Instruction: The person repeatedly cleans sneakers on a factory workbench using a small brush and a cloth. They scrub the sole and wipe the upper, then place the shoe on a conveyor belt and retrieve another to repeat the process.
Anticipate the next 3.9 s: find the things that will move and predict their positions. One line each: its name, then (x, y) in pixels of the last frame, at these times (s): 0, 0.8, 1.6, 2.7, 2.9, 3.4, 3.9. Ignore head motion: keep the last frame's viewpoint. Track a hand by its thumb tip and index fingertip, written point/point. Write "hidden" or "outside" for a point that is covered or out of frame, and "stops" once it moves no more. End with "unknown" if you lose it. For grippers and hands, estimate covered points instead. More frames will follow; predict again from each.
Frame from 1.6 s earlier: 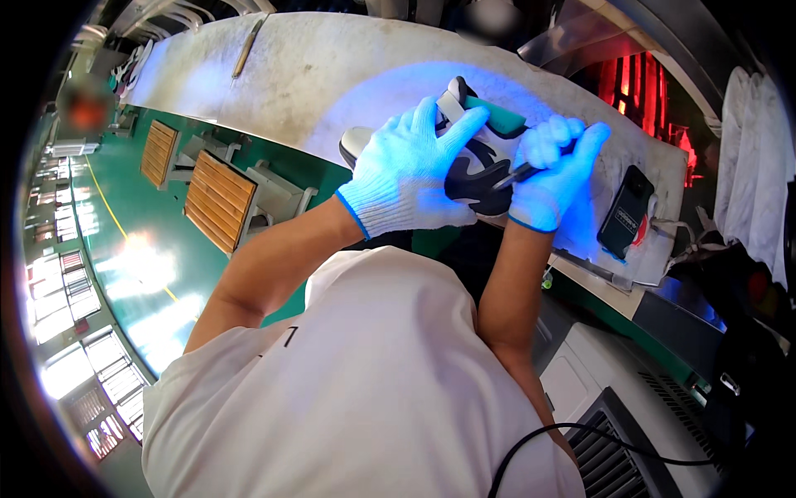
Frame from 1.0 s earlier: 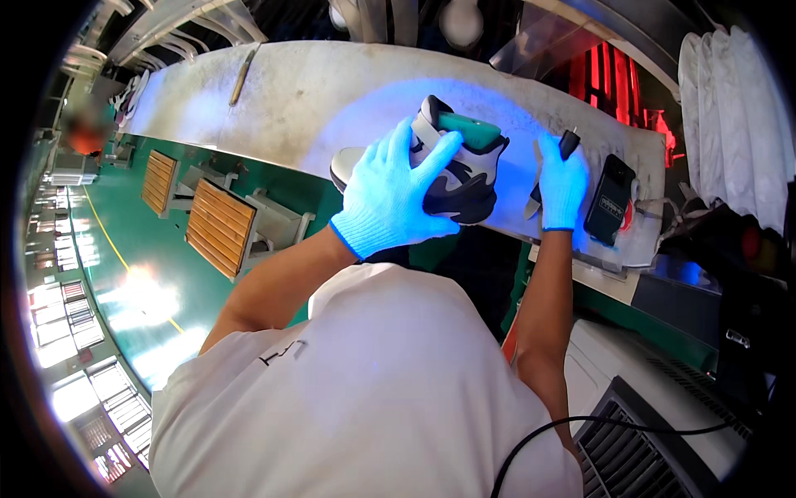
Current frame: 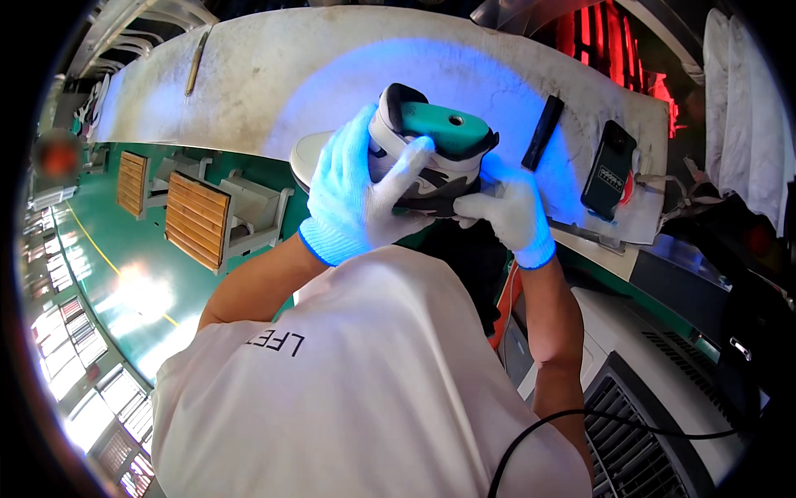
grey and black sneaker on a green last: (408, 156) (402, 154) (408, 146) (378, 185) (372, 190) (387, 172) (414, 94)
left hand: (422, 203)/(436, 140) (411, 206)/(414, 126) (408, 201)/(415, 112) (372, 220)/(369, 131) (364, 230)/(363, 143) (392, 205)/(370, 127) (379, 139)/(375, 56)
right hand: (460, 203)/(458, 180) (464, 184)/(450, 159) (482, 176)/(462, 149) (420, 224)/(451, 179) (415, 233)/(437, 195) (431, 206)/(444, 141) (503, 123)/(537, 103)

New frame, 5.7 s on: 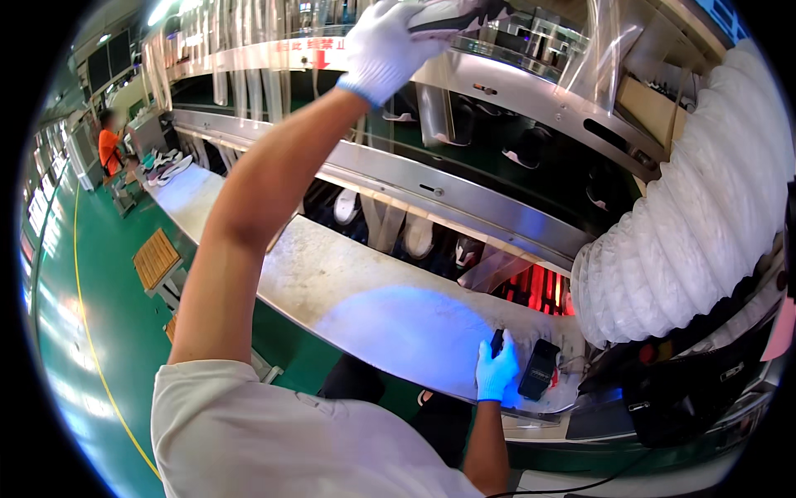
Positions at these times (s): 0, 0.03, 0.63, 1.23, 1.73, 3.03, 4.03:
black sole with pink tread: hidden hidden hidden hidden hidden (375, 266) (409, 341)
left hand: (438, 54)/(417, 27) (443, 46)/(429, 18) (450, 207)/(456, 181) (305, 407)/(303, 406) (305, 430)/(305, 427) (361, 315)/(368, 299) (260, 176)/(254, 172)
right hand: (484, 345)/(509, 333) (483, 345)/(507, 333) (488, 347)/(510, 336) (485, 344)/(508, 332) (475, 343)/(499, 330) (392, 349)/(415, 321) (377, 385)/(395, 358)

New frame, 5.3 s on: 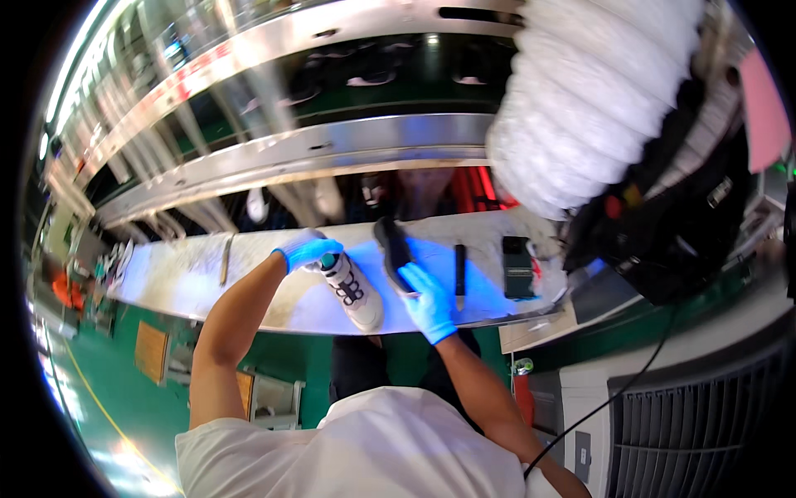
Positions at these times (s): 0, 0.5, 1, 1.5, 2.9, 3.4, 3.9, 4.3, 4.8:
white laced sneaker upper on a green last: (348, 286) (352, 275) (352, 275) (360, 273) (383, 308) (375, 314) (369, 315) stops
black sole with pink tread: (397, 255) (398, 250) (404, 258) (416, 292) (428, 349) (399, 359) (393, 359) (388, 365) (387, 364)
left hand: (345, 250)/(335, 255) (585, 261)/(613, 213) (598, 280)/(613, 227) (385, 289)/(337, 261) (396, 327)/(385, 289) (386, 347)/(380, 343) (379, 369)/(372, 356) (389, 377)/(370, 369) (389, 369)/(366, 360)
right hand: (405, 291)/(406, 269) (414, 288)/(406, 268) (414, 301)/(421, 274) (424, 334)/(423, 311) (440, 350)/(443, 328) (413, 351)/(411, 332) (400, 364)/(402, 344) (390, 371)/(399, 354) (391, 364)/(401, 342)

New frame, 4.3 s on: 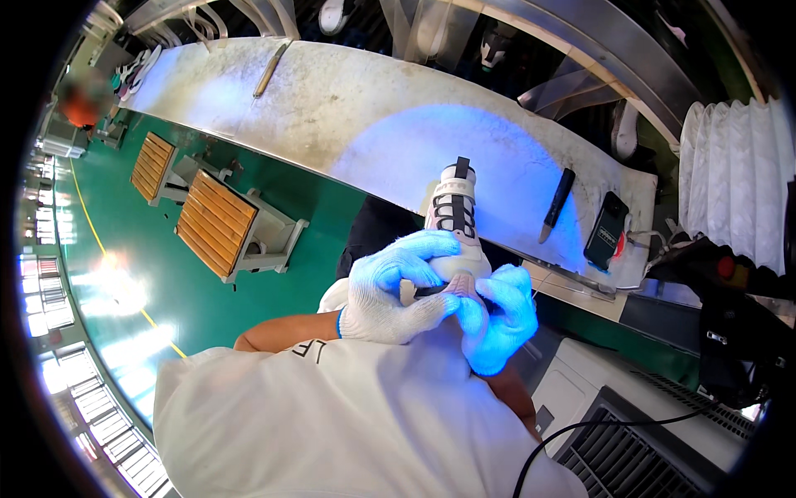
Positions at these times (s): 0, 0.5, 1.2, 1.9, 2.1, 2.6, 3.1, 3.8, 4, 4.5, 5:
white laced sneaker upper on a green last: (455, 224) (456, 222) (461, 217) (452, 209) (445, 203) (432, 206) (426, 185) (404, 179) (396, 181) (412, 177) (418, 183)
black sole with pink tread: (455, 289) (455, 287) (440, 275) (419, 253) (415, 250) (417, 251) (405, 223) (387, 216) (373, 221) (390, 209) (393, 213)
left hand: (451, 305)/(430, 286) (457, 296)/(431, 273) (438, 285)/(444, 236) (419, 266)/(425, 222) (416, 260)/(417, 214) (395, 245)/(399, 204) (400, 235)/(395, 183) (373, 212)/(371, 169) (377, 208)/(354, 168) (386, 222)/(389, 170) (372, 229)/(400, 182)
right hand: (451, 294)/(477, 281) (454, 284)/(486, 267) (420, 277)/(476, 225) (395, 256)/(449, 219) (382, 253)/(437, 212) (393, 261)/(440, 224) (390, 244)/(438, 193) (379, 239)/(415, 182) (369, 236)/(403, 182) (379, 228)/(425, 175) (396, 231)/(434, 195)

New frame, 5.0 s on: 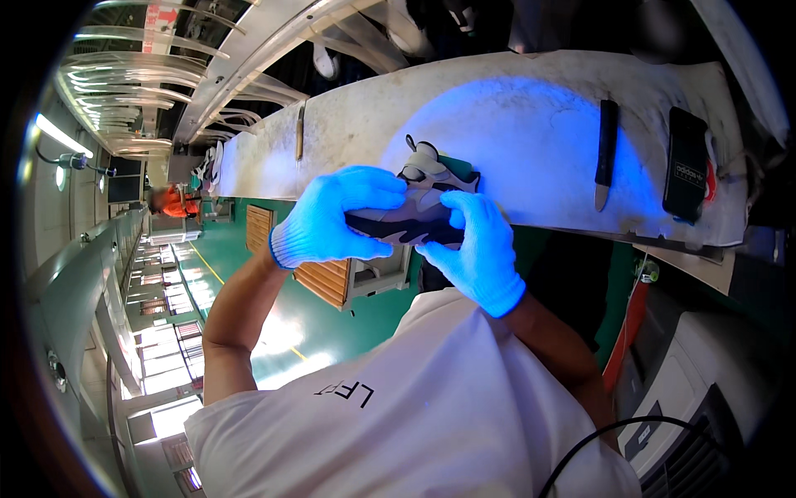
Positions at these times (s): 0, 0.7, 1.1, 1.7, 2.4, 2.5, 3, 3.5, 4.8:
white laced sneaker upper on a green last: (420, 194) (421, 186) (421, 177) (457, 211) (501, 188) (528, 212) (432, 232) (464, 234) (468, 229)
black sole with pink tread: (405, 232) (411, 233) (399, 224) (451, 248) (520, 232) (540, 273) (419, 290) (453, 323) (464, 314)
left hand: (385, 254)/(397, 202) (419, 234)/(398, 185) (441, 203)/(417, 182) (419, 273)/(419, 205) (505, 276)/(493, 244) (509, 288)/(496, 258) (442, 309)/(428, 274) (439, 370)/(437, 348) (479, 331)/(472, 284)
right hand: (424, 244)/(445, 199) (415, 245)/(437, 186) (420, 240)/(440, 177) (490, 260)/(529, 196) (508, 280)/(554, 209) (486, 301)/(546, 198) (404, 298)/(405, 236) (423, 331)/(432, 261) (450, 334)/(457, 282)

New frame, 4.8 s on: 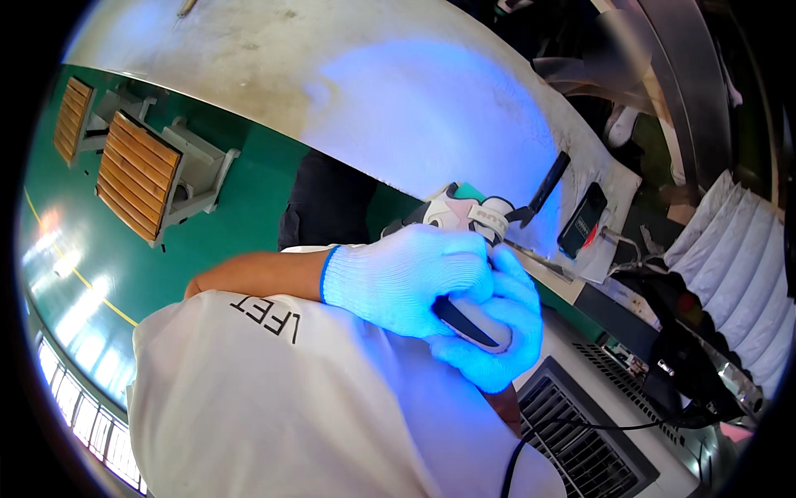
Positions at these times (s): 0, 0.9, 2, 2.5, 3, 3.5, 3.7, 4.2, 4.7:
white laced sneaker upper on a green last: (465, 230) (480, 236) (476, 182) (478, 182) (477, 154) (464, 168) (485, 148) (552, 201) (544, 185)
black sole with pink tread: (458, 321) (471, 312) (461, 219) (471, 224) (474, 225) (446, 208) (469, 183) (541, 230) (526, 220)
left hand: (457, 333)/(473, 294) (439, 304)/(458, 289) (427, 221)/(443, 187) (448, 226)/(460, 205) (464, 226)/(494, 194) (402, 138)/(439, 107) (436, 158)/(485, 122) (514, 237)/(533, 167) (502, 212)/(548, 156)
right hand: (427, 337)/(474, 296) (449, 338)/(481, 305) (470, 237)/(496, 194) (461, 238)/(504, 197) (478, 226)/(492, 185) (518, 206)/(520, 196) (547, 154)/(511, 149) (579, 241)/(587, 163) (570, 206)/(579, 153)

